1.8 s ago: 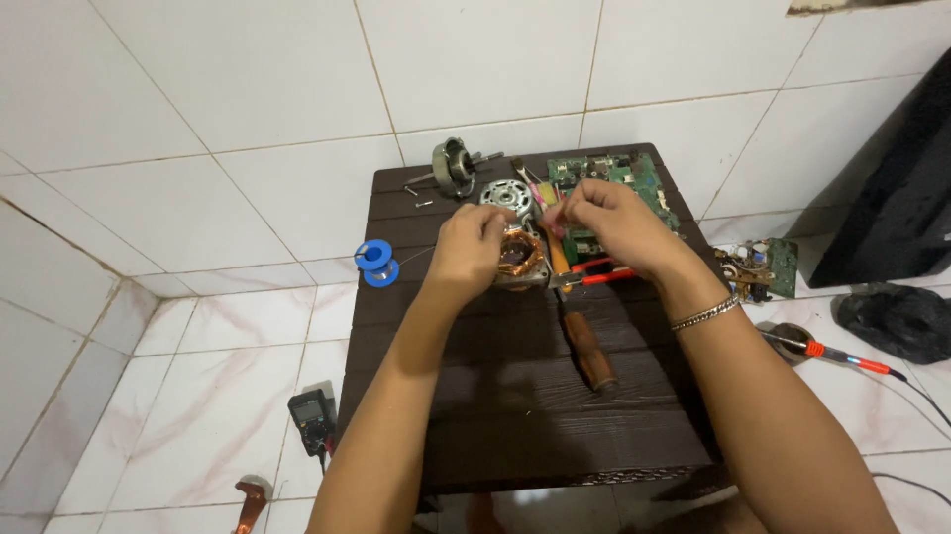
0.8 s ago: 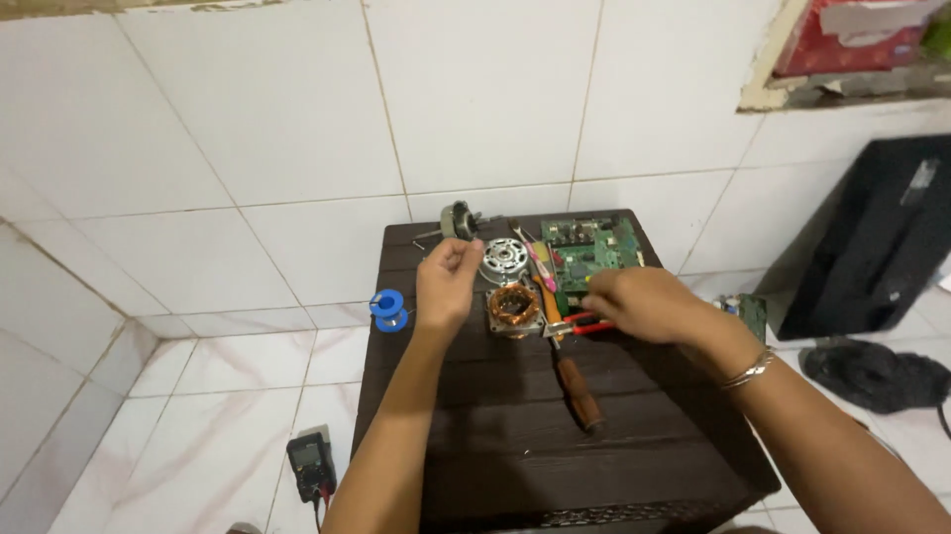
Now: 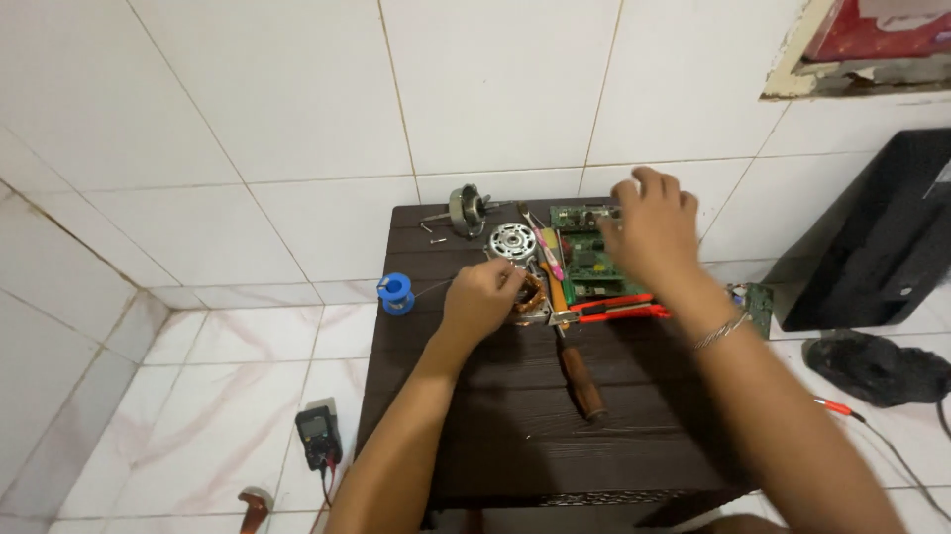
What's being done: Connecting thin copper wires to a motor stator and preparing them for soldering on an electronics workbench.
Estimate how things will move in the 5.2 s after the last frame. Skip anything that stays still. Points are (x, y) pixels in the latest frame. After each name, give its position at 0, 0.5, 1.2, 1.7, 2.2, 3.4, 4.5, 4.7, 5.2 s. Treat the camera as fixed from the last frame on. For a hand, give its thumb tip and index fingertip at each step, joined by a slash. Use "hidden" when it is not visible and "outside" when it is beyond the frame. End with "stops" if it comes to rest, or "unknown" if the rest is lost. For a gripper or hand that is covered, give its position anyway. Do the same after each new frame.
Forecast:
copper-wound motor stator: (526, 295) (528, 299) (505, 290) stops
left hand: (520, 274)/(510, 285) (542, 326)/(521, 314) (495, 250)/(488, 260) (502, 229)/(498, 236) (490, 229)/(493, 240) (499, 225)/(504, 230) (513, 267)/(503, 275) (518, 269)/(525, 275) (515, 262)/(520, 271)
right hand: (605, 223)/(616, 193) (557, 324)/(554, 314) (577, 202)/(579, 208) (588, 183)/(577, 156) (536, 297)/(527, 261) (571, 221)/(554, 204) (531, 207)/(543, 208) (544, 181)/(553, 189) (531, 247)/(508, 216)

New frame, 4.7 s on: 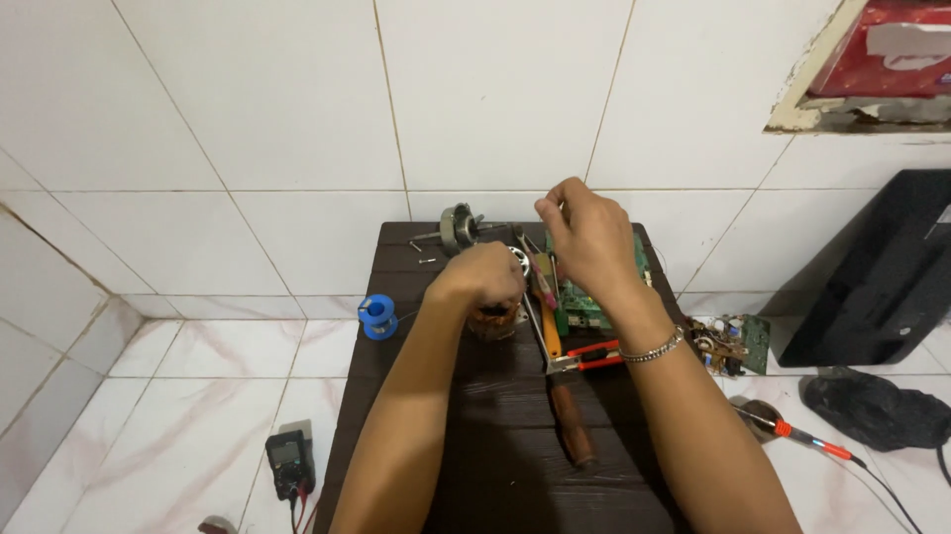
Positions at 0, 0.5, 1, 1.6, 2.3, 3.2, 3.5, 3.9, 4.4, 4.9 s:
thin copper wire strand: hidden hidden (533, 249) (559, 219) (584, 209) (551, 182) (580, 157) (508, 157) (553, 166) (548, 122)
left hand: (511, 293)/(517, 299) (508, 286)/(512, 295) (513, 285)/(524, 296) (518, 311)/(513, 311) (511, 314)/(502, 311) (495, 145)/(519, 180) (584, 169)/(589, 152) (498, 138)/(542, 150) (535, 153)/(565, 190) (547, 141)/(545, 160)
right hand: (543, 204)/(552, 213) (527, 273)/(504, 238) (533, 225)/(540, 257) (585, 173)/(568, 213) (627, 156)/(589, 196) (596, 182)/(591, 189) (587, 132)/(584, 132) (539, 202)/(535, 202) (579, 182)/(577, 178) (596, 141)/(591, 135)

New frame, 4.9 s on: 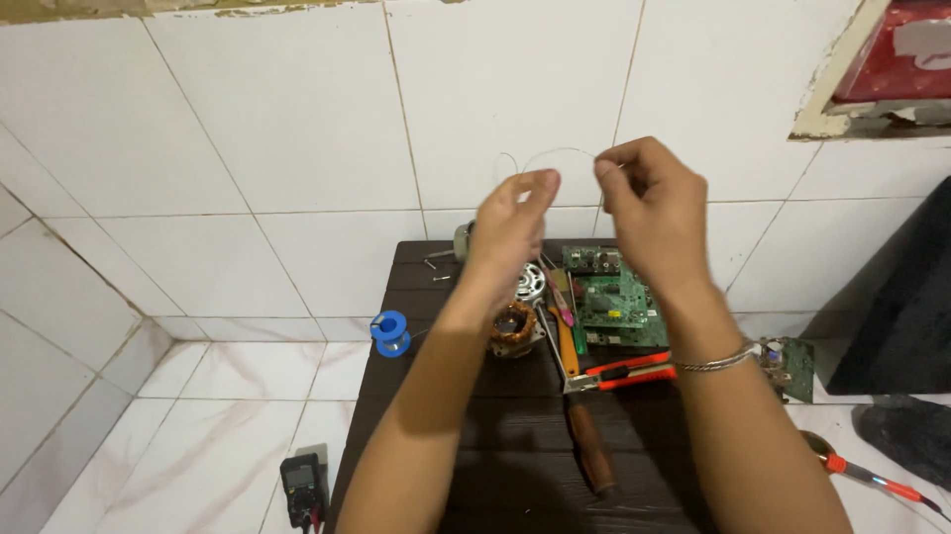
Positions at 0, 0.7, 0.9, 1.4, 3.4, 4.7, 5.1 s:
thin copper wire strand: (553, 151) (503, 159) (488, 154) (529, 226) hidden (534, 223) (528, 228)
left hand: (552, 169)/(552, 187) (518, 166)/(546, 190) (498, 159)/(537, 181) (471, 159)/(494, 200) (519, 203)/(539, 203) (518, 221)/(523, 232) (506, 220)/(523, 250)
right hand: (601, 169)/(595, 163) (529, 225)/(517, 208) (529, 233)/(522, 216) (581, 221)/(572, 226) (535, 249)/(544, 253) (550, 215)/(551, 212) (539, 260)/(531, 257)

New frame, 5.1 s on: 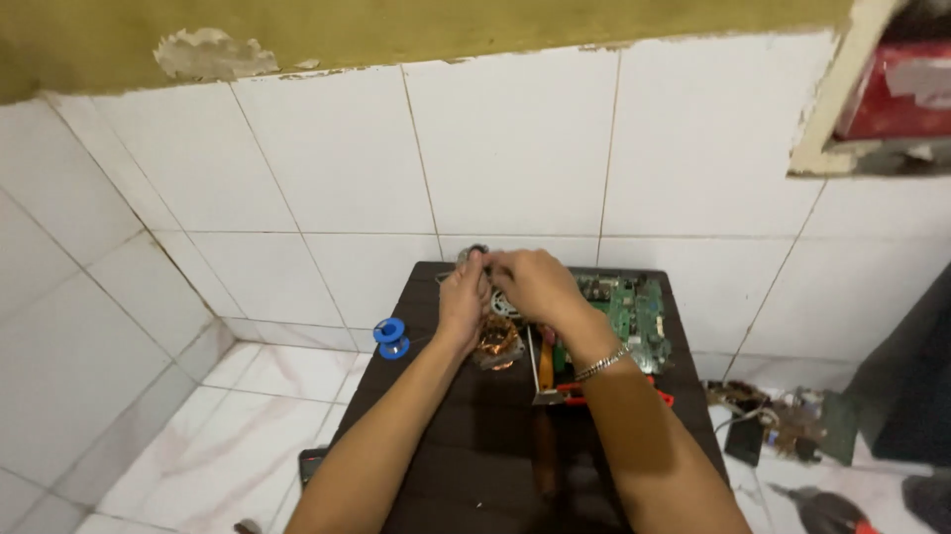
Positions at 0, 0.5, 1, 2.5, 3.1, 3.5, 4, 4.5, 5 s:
thin copper wire strand: (492, 254) (490, 258) (497, 284) (488, 328) (507, 313) (507, 315) hidden hidden hidden
left hand: (474, 246)/(489, 273) (480, 257)/(490, 256) (486, 270)/(488, 276) (475, 311)/(471, 311) (484, 323)/(474, 320) (486, 325)/(480, 324) (498, 326)/(496, 327) (470, 296)/(473, 303) (442, 280)/(450, 297)
right hand: (495, 282)/(492, 279) (494, 273)/(497, 274) (506, 302)/(508, 302) (507, 344)/(498, 336) (532, 318)/(526, 313) (527, 321)/(522, 318) (521, 336)/(520, 332) (564, 294)/(558, 300) (627, 261)/(627, 257)

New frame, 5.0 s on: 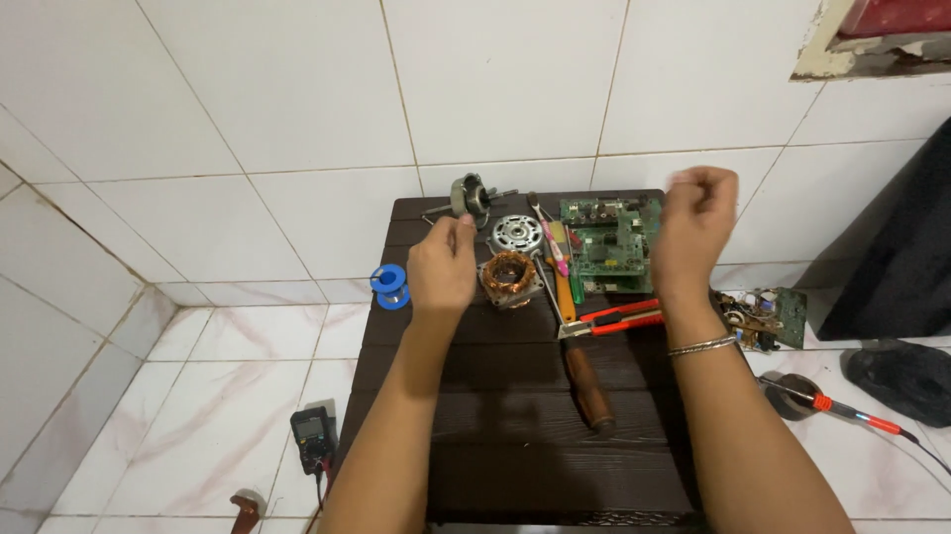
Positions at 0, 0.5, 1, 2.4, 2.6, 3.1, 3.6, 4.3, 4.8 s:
left hand: (460, 220)/(468, 239) (472, 223)/(475, 232) (441, 210)/(461, 228) (457, 225)/(481, 242) (466, 225)/(485, 246) (461, 227)/(472, 250) (446, 211)/(455, 242) (505, 243)/(499, 240) (514, 245)/(501, 233)
right hand: (675, 182)/(676, 178) (555, 281)/(548, 270) (638, 203)/(635, 211) (652, 197)/(717, 152) (669, 201)/(680, 213) (544, 261)/(536, 247) (636, 134)/(637, 152) (811, 54)/(772, 73) unknown

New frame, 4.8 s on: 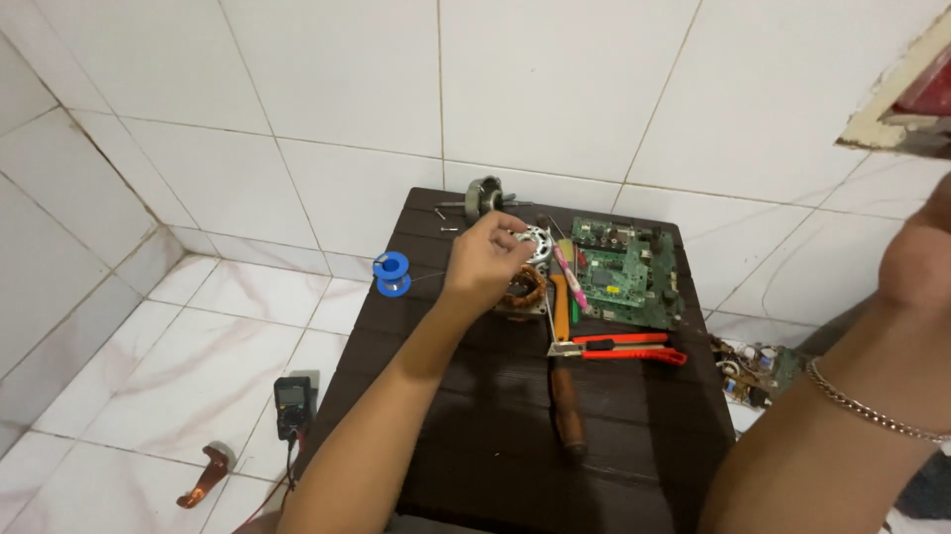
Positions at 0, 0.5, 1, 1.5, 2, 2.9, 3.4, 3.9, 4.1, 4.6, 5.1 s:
thin copper wire strand: hidden hidden hidden (563, 259) (621, 233) (607, 205) (595, 222) hidden hidden hidden hidden
left hand: (534, 250)/(524, 236) (552, 277)/(551, 245) (542, 272)/(549, 249) (547, 272)/(548, 247) (550, 292)/(549, 273) (547, 296)/(543, 276) (528, 226)/(533, 231) (493, 189)/(494, 195) (557, 234)/(556, 216) (548, 215)/(564, 210) (425, 175)/(442, 216)

